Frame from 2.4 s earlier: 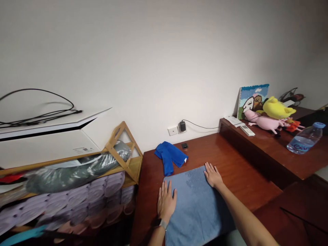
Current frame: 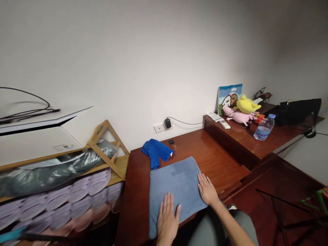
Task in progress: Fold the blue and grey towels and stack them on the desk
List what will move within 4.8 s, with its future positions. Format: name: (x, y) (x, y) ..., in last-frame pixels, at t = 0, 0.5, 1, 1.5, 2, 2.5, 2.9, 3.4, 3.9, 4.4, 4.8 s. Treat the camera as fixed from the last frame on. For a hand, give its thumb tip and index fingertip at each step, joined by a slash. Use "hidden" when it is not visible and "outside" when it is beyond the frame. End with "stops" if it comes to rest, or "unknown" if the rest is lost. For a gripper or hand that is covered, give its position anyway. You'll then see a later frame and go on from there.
left hand: (178, 207)/(172, 193) (168, 211)/(165, 197) (174, 196)/(171, 186) (155, 202)/(151, 191) (165, 175)/(164, 167) (164, 175)/(164, 168) (163, 174)/(164, 168) (193, 166)/(191, 160) (161, 175)/(159, 168) (189, 170)/(187, 163) (156, 179)/(151, 173)
right hand: (198, 184)/(198, 175) (194, 186)/(193, 176) (193, 189)/(193, 179) (182, 184)/(181, 174) (168, 173)/(169, 166) (188, 163)/(190, 157) (192, 168)/(192, 161) stops

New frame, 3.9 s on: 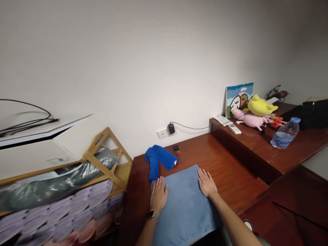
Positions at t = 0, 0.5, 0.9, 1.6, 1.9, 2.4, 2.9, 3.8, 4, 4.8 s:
grey-blue square towel: (183, 205) (182, 203) (183, 206) (189, 206) (202, 187) (208, 178) (207, 156) (204, 151) stops
long bright blue towel: (154, 165) (154, 165) (154, 165) (154, 165) (154, 165) (154, 165) (154, 165) (151, 177) (160, 188) (173, 209)
left hand: (165, 185)/(163, 177) (196, 181)/(193, 172) (159, 190)/(154, 182) (151, 192)/(150, 184) (148, 193)/(147, 185) stops
right hand: (199, 178)/(198, 170) (199, 178)/(198, 170) (199, 178)/(199, 170) (198, 196)/(198, 185) (211, 182)/(210, 173) (204, 195)/(205, 182) (205, 166)/(205, 159) (159, 193)/(156, 188) (171, 200)/(174, 194) (185, 232)/(187, 219)

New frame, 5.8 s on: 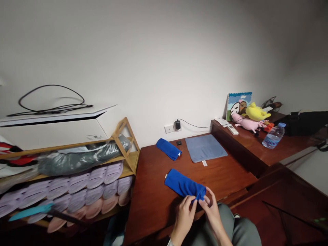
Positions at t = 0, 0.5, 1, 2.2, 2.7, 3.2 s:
long bright blue towel: (185, 186) (188, 177) (184, 182) (184, 186) stops
left hand: (195, 200)/(198, 200) (152, 160)/(153, 159) (140, 162)/(140, 161) (194, 173)/(194, 168) (183, 188)/(181, 192) (173, 181)/(174, 177)
right hand: (200, 200)/(205, 188) (226, 169)/(226, 166) (234, 158)/(234, 157) (205, 174)/(202, 166) (226, 161)/(223, 160) (231, 162)/(227, 161)

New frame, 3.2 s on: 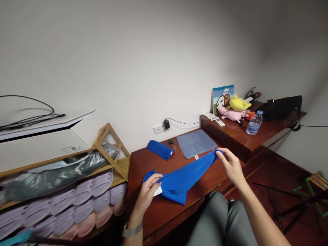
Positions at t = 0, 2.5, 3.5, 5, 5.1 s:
left hand: (164, 181)/(165, 177) (118, 176)/(117, 179) (148, 220)/(145, 208) (148, 185)/(145, 177) (147, 185)/(145, 177)
right hand: (215, 153)/(213, 152) (215, 144)/(221, 148) (211, 170)/(210, 165) (201, 158)/(202, 153) (203, 157)/(203, 152)

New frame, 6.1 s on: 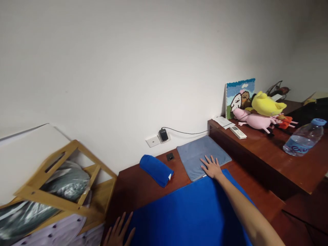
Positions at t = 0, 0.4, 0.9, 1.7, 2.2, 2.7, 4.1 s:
long bright blue towel: (191, 221) (192, 223) (188, 220) (190, 230) (190, 229) (191, 235) (186, 239)
right hand: (202, 165)/(201, 158) (181, 205)/(179, 189) (224, 180)/(222, 170) (166, 219)/(166, 201) (225, 179)/(225, 170) (193, 192)/(192, 179) (187, 233)/(185, 211)

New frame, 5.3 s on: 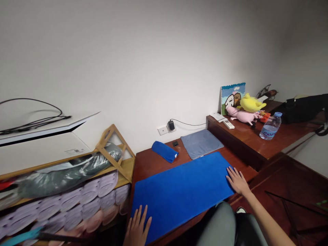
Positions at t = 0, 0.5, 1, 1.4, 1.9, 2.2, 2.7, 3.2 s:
left hand: (148, 220)/(147, 206) (173, 196)/(172, 185) (139, 211)/(142, 204) (150, 186)/(150, 177) stops
right hand: (227, 176)/(226, 168) (190, 184)/(189, 174) (224, 169)/(224, 162) (185, 171)/(185, 163) (218, 159)/(219, 153) (218, 158)/(219, 153) (176, 181)/(175, 172) (217, 158)/(218, 153)

